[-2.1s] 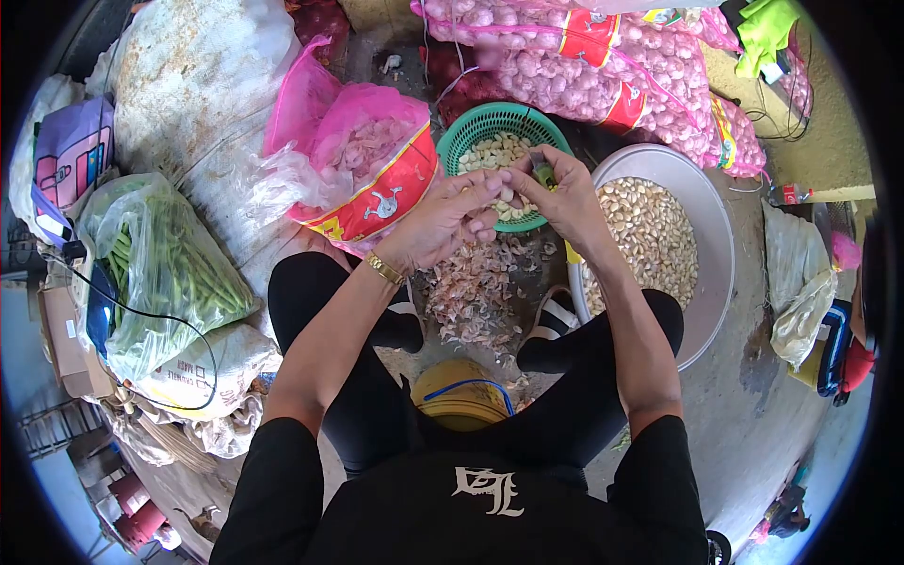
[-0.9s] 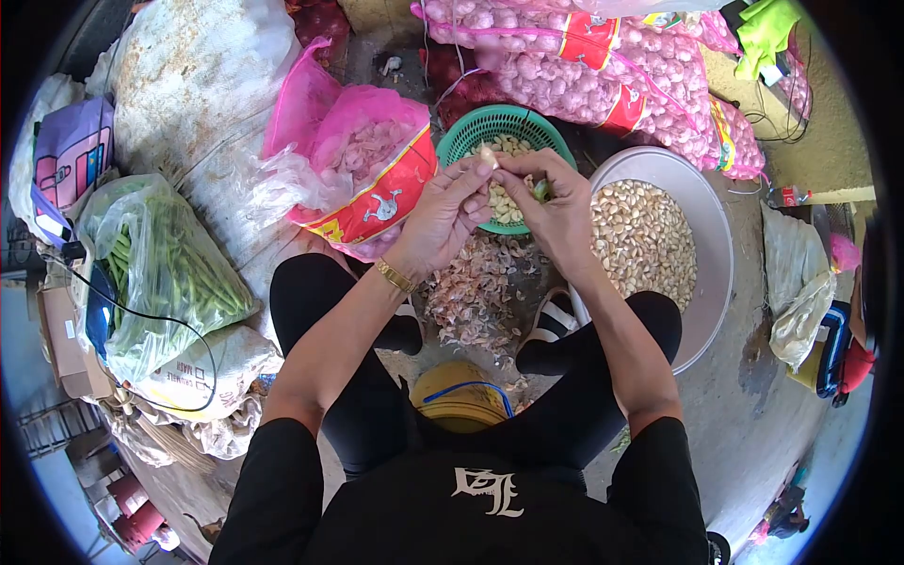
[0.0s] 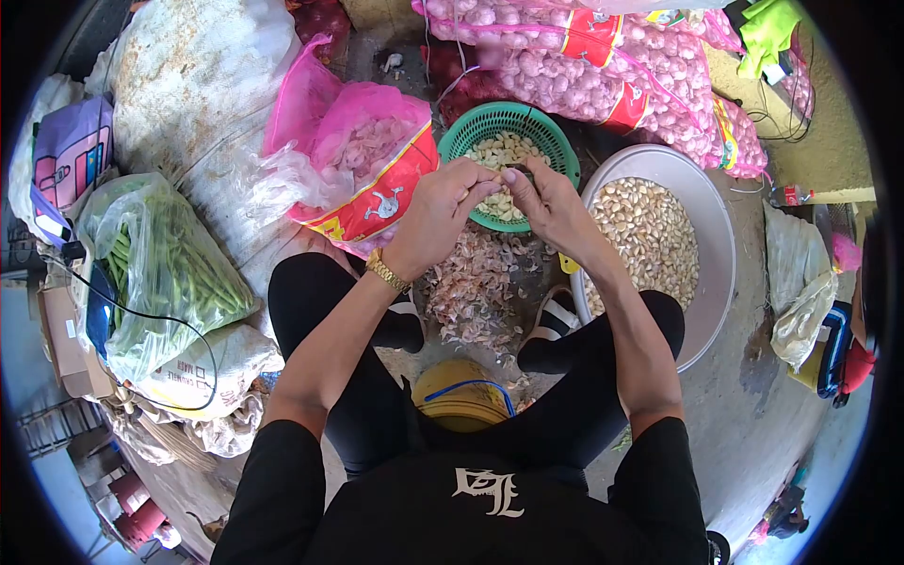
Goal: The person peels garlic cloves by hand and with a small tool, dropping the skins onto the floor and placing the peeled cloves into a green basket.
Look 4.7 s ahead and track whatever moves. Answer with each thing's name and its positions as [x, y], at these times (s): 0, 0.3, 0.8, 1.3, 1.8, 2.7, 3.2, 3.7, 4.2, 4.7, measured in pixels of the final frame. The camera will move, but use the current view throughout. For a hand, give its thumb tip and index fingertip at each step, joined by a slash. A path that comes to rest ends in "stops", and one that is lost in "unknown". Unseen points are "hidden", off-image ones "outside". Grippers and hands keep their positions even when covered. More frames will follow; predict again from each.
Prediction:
small yellow-handled knife: [554, 226] [554, 227] [552, 226] [550, 225] [544, 225] [532, 224] [525, 249] [554, 220] stops
garlic clove: [500, 178] [500, 180] [502, 184] [499, 185] [500, 192] [486, 178] [460, 156] [497, 178] [499, 183] [505, 189]
left hand: [490, 187]/[492, 179] [489, 190]/[495, 179] [494, 192]/[492, 191] [494, 191]/[502, 182] [498, 204]/[511, 177] [476, 174]/[481, 168] [447, 154]/[458, 143] [484, 187]/[491, 168] [486, 191]/[494, 177] [494, 205]/[506, 181]
right hand: [506, 176]/[518, 186] [505, 178]/[522, 192] [504, 182]/[517, 194] [503, 185]/[516, 196] [504, 191]/[520, 184] [501, 225]/[518, 211] [486, 265]/[511, 242] [507, 189]/[503, 177] [511, 191]/[499, 191] [508, 196]/[508, 200]

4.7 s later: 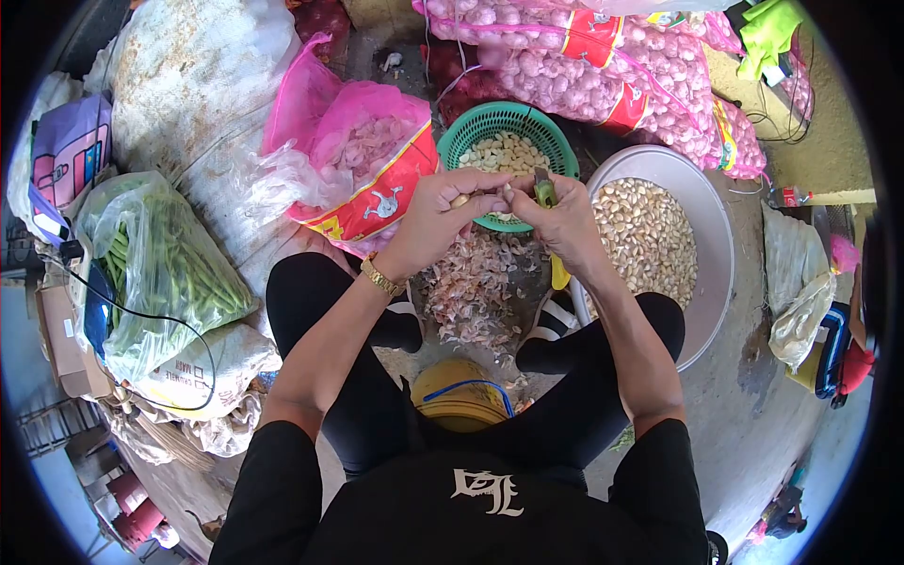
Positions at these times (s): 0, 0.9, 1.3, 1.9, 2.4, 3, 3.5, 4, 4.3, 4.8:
small yellow-handled knife: [551, 218] [542, 214] [540, 211] [547, 208] [562, 199] [547, 200] [513, 214] [553, 198] [555, 213] [540, 200]
garlic clove: [506, 189] [497, 185] [493, 179] [494, 175] [515, 161] hidden hidden hidden hidden hidden
garlic clove: hidden hidden hidden hidden hidden [486, 181] [465, 165] [490, 176] stops
left hand: [494, 205]/[506, 181] [483, 183]/[488, 181] [480, 186]/[484, 182] [471, 173]/[477, 172] [472, 226]/[463, 221] [469, 170]/[494, 166] [456, 160]/[500, 166] [473, 171]/[487, 170] [475, 175]/[490, 164] [481, 178]/[499, 165]
right hand: [509, 196]/[508, 200] [502, 188]/[501, 189] [500, 184]/[498, 178] [505, 178]/[503, 168] [524, 162]/[521, 153] [503, 192]/[508, 178] [475, 217]/[477, 192] [505, 180]/[505, 178] [534, 157]/[530, 167] [502, 186]/[515, 180]

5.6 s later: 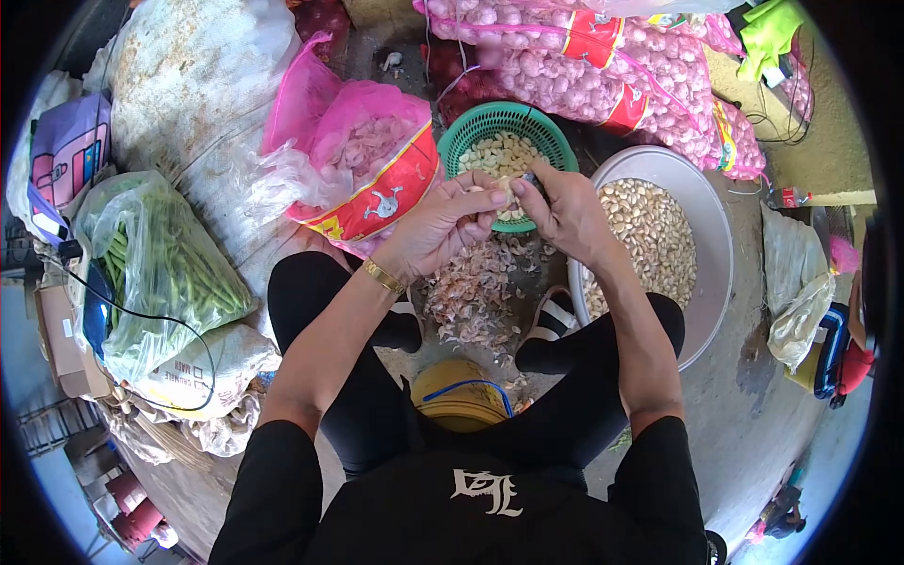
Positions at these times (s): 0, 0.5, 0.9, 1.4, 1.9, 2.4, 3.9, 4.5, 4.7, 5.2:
small yellow-handled knife: [544, 201] [544, 214] [541, 241] [536, 243] [560, 192] [551, 195] [522, 208] [514, 204] [514, 205] [537, 205]
garlic clove: [503, 189] [489, 176] [477, 163] [478, 156] [497, 174] [499, 178] hidden hidden hidden hidden
garlic clove: hidden hidden hidden hidden hidden hidden [464, 185] [472, 184] [474, 184] [491, 190]
left hand: [493, 191]/[506, 184] [477, 175]/[487, 166] [463, 159]/[485, 140] [461, 154]/[476, 142] [474, 168]/[495, 161] [483, 175]/[497, 164] [455, 155]/[482, 162] [461, 151]/[492, 151] [463, 155]/[492, 150] [480, 177]/[493, 182]
right hand: [512, 188]/[536, 191] [510, 211]/[532, 205] [497, 256]/[519, 234] [492, 271]/[511, 232] [518, 185]/[520, 164] [514, 194]/[515, 175] [490, 212]/[496, 193] [476, 207]/[485, 198] [478, 206]/[483, 201] [529, 208]/[521, 186]

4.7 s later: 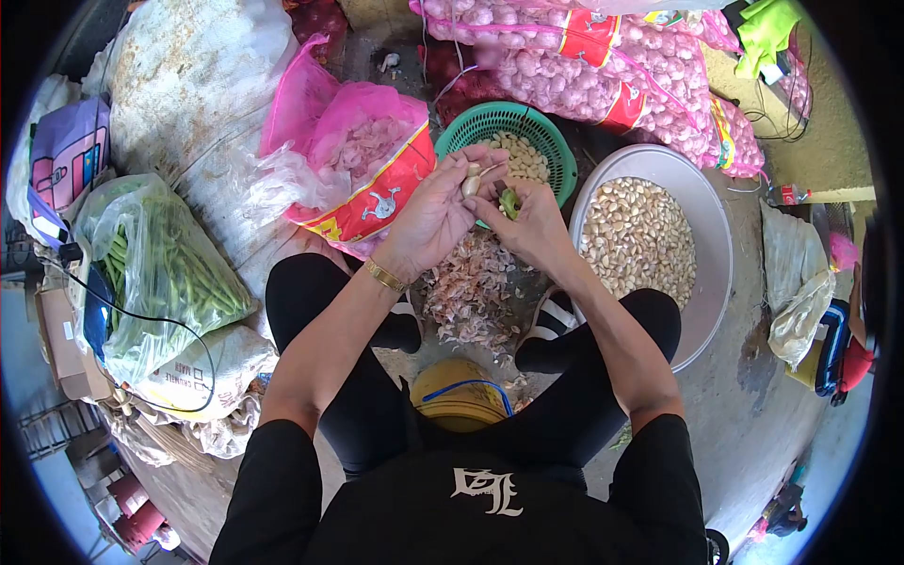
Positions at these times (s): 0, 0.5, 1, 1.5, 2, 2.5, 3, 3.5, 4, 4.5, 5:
small yellow-handled knife: [510, 205] [534, 204] [557, 207] [527, 191] [521, 193] [525, 192] [532, 191] [527, 232] [549, 182] [553, 210] [551, 213]
garlic clove: [470, 184] [487, 189] [476, 168] [480, 177] [481, 180] [484, 182] [494, 175] [452, 143] [476, 155] [492, 165] [492, 175]
left hand: [459, 155]/[488, 149] [476, 177]/[489, 181] [466, 163]/[482, 168] [470, 166]/[487, 178] [479, 176]/[488, 178] [476, 172]/[485, 175] [485, 170]/[504, 171] [438, 138]/[461, 134] [462, 151]/[483, 151] [488, 169]/[486, 165] [490, 186]/[485, 174]
right hand: [474, 206]/[479, 201] [525, 207]/[516, 185] [528, 166]/[530, 166] [494, 197]/[514, 180] [492, 193]/[510, 184] [494, 192]/[513, 188] [504, 186]/[527, 182] [483, 253]/[508, 224] [510, 162]/[508, 150] [506, 170]/[499, 167] [504, 175]/[501, 175]

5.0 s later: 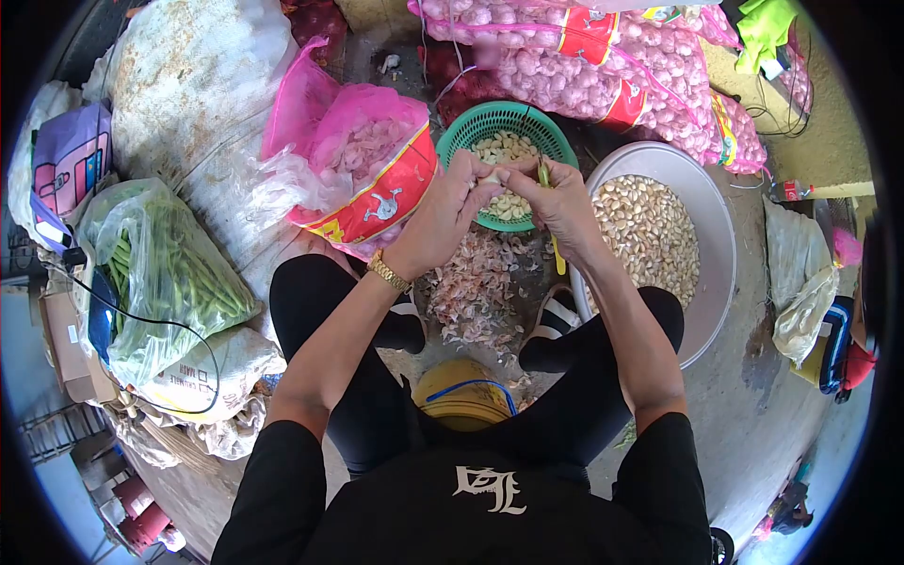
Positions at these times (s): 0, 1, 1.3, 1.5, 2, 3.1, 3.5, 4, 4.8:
small yellow-handled knife: [551, 212] [544, 197] [540, 201] [544, 203] [548, 199] [546, 196] [540, 200] [557, 191] [573, 180]
garlic clove: [492, 175] [491, 178] [489, 174] [490, 166] [495, 164] [494, 173] [491, 169] [509, 159] hidden
left hand: [490, 186]/[485, 175] [485, 174]/[491, 165] [480, 169]/[486, 168] [469, 157]/[479, 158] [457, 149]/[471, 152] [482, 168]/[489, 169] [479, 168]/[483, 169] [456, 153]/[465, 157] [461, 257]/[470, 241]
right hand: [503, 175]/[500, 175] [499, 180]/[500, 175] [497, 173]/[494, 170] [507, 165]/[503, 164] [511, 161]/[507, 157] [501, 182]/[501, 171] [494, 184]/[494, 175] [514, 160]/[510, 148] [534, 143]/[548, 130]

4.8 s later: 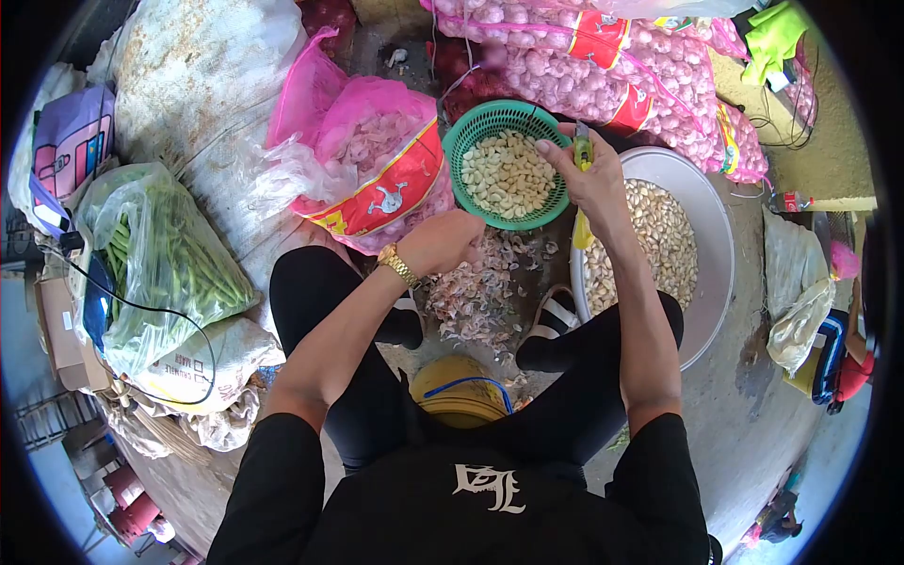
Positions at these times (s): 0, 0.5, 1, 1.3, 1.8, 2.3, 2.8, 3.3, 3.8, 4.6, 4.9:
small yellow-handled knife: [582, 181] [573, 200] [564, 193] [559, 181] [546, 183] [545, 184] [542, 184] [537, 184] [538, 184] [533, 187] [532, 190]
garlic clove: hidden [480, 178] [489, 166] [491, 159] [503, 165] [508, 170] [505, 170] [509, 172] [509, 173] [505, 181] [497, 181]
left hand: [465, 254]/[475, 237] [492, 186]/[488, 172] [496, 171]/[505, 143] [489, 161]/[502, 140] [498, 166]/[509, 163] [500, 171]/[506, 168] [503, 171]/[514, 161] [502, 180]/[510, 168] [495, 170]/[506, 165] [496, 180]/[506, 167] [500, 187]/[499, 180]
right hand: [545, 142]/[558, 131] [555, 143]/[543, 148] [529, 159]/[526, 156] [527, 161]/[533, 156] [516, 169]/[523, 159] [516, 173]/[536, 180] [514, 177]/[535, 176] [510, 181]/[534, 182] [514, 183]/[528, 179] [508, 185]/[529, 184] [502, 183]/[521, 188]

